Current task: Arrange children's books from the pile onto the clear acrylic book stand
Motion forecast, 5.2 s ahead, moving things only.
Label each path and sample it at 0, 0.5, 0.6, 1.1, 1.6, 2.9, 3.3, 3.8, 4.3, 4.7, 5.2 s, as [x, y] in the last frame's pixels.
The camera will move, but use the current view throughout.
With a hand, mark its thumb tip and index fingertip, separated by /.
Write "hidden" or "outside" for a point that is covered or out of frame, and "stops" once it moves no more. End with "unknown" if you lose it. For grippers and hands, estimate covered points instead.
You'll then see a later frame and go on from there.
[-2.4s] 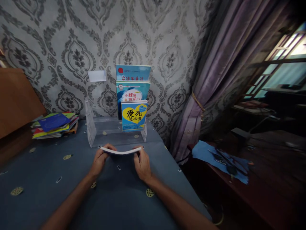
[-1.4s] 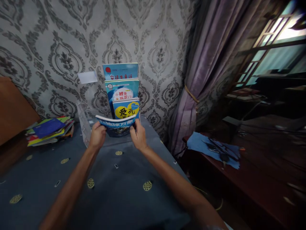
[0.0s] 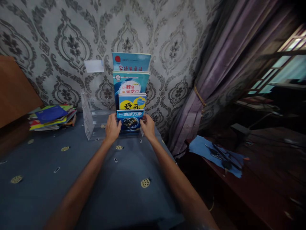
dark blue book with circle design: [51, 114] [51, 114] [51, 114] [51, 114] [51, 114] [51, 114] [51, 114] [51, 114] [49, 113] [49, 113] [61, 136]
left hand: [119, 121]/[118, 116] [119, 120]/[120, 120] [119, 121]/[120, 121] [120, 121]/[120, 121] [120, 120]/[120, 119] [121, 118]/[120, 116] [125, 120]/[125, 115] [101, 108]/[104, 107] [59, 118]/[57, 113] [51, 122]/[54, 119] [54, 151]/[62, 147]
right hand: [141, 120]/[140, 117] [142, 120]/[141, 120] [142, 120]/[142, 119] [142, 120]/[143, 118] [143, 118]/[144, 116] [149, 113]/[151, 108] [154, 108]/[153, 104] [112, 142]/[106, 142] [107, 164]/[106, 168] [106, 163]/[105, 166] [106, 163]/[103, 166]

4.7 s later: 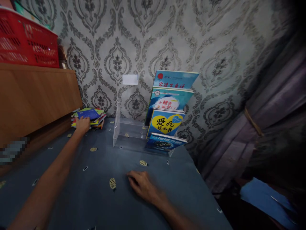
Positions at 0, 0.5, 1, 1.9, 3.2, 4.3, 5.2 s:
dark blue book with circle design: [88, 115] [93, 137] [100, 161] [128, 183] stops
left hand: [88, 123]/[89, 120] [85, 150]/[90, 147] [83, 179]/[96, 175] [121, 175]/[125, 173] [131, 164]/[139, 160] [120, 163]/[129, 159] [99, 207]/[113, 206]
right hand: [130, 179]/[128, 182] [129, 178]/[125, 180] [129, 177]/[125, 177] [132, 176]/[129, 169] [133, 174]/[131, 168] [141, 167]/[138, 160] [141, 167]/[139, 161]

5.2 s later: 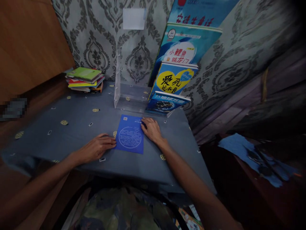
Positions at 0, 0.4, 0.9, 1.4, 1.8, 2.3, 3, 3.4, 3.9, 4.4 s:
dark blue book with circle design: [130, 134] [130, 134] [130, 135] [130, 135] [130, 133] [130, 133] [131, 134] [139, 134] [142, 135] [139, 141]
left hand: [108, 148]/[119, 148] [116, 137]/[124, 137] [133, 124]/[141, 123] [135, 135]/[145, 136] [128, 152]/[141, 156] [118, 134]/[123, 137] [133, 121]/[130, 116] [127, 122]/[125, 121] [139, 126]/[138, 121] [138, 131]/[133, 127]
right hand: [142, 124]/[140, 120] [141, 124]/[139, 120] [147, 121]/[141, 116] [147, 123]/[141, 116] [145, 123]/[141, 117] [142, 124]/[140, 119] [115, 164]/[112, 155] [124, 155]/[127, 152] [154, 145]/[152, 146] [149, 149]/[147, 149]

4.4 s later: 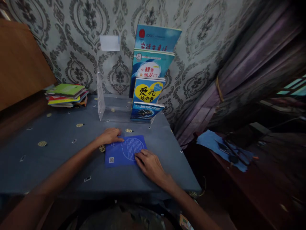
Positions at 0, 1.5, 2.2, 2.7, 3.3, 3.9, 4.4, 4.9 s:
dark blue book with circle design: [126, 151] [135, 127] [145, 110] stops
left hand: [124, 141]/[119, 137] [121, 127]/[123, 129] [133, 108]/[135, 109] [132, 110]/[134, 109] [133, 111]/[131, 108] [133, 112]/[131, 111] [133, 114]/[131, 112] [119, 122]/[125, 116]
right hand: [136, 157]/[134, 158] [145, 131]/[142, 135] [157, 111]/[154, 112] [154, 112]/[153, 114] [156, 113]/[154, 110] [156, 113]/[153, 112] [155, 115]/[153, 114] [147, 123]/[146, 122]

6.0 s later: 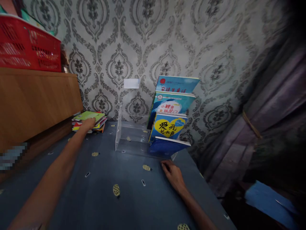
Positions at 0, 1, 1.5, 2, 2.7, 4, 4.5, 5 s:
lime green book: [89, 117] [88, 118] [88, 122] [89, 143] [92, 155] [141, 200] stops
left hand: [95, 122]/[94, 121] [88, 124]/[88, 122] [84, 131]/[87, 128] [78, 161]/[87, 156] [89, 148]/[88, 144] [140, 180]/[142, 170] [139, 179]/[141, 173] [139, 179]/[138, 172]
right hand: [163, 164]/[159, 164] [162, 164]/[159, 164] [162, 163]/[159, 164] [161, 164]/[158, 164] [161, 164]/[158, 164] [147, 172]/[142, 170] [141, 178]/[136, 169] [142, 178]/[138, 172]

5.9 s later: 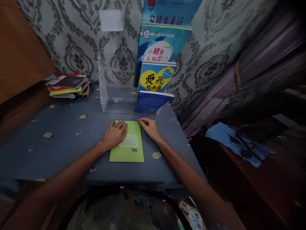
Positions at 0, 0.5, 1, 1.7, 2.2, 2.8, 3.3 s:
left hand: [125, 131]/[127, 125] [131, 131]/[140, 126] [133, 136]/[143, 135] [122, 127]/[126, 123] [120, 128]/[125, 123] [120, 128]/[125, 123] [108, 139]/[118, 135]
right hand: [140, 121]/[136, 122] [140, 119]/[137, 120] [141, 120]/[136, 121] [138, 124]/[134, 123] [141, 134]/[136, 133] [142, 168]/[139, 163] [143, 164]/[138, 161]

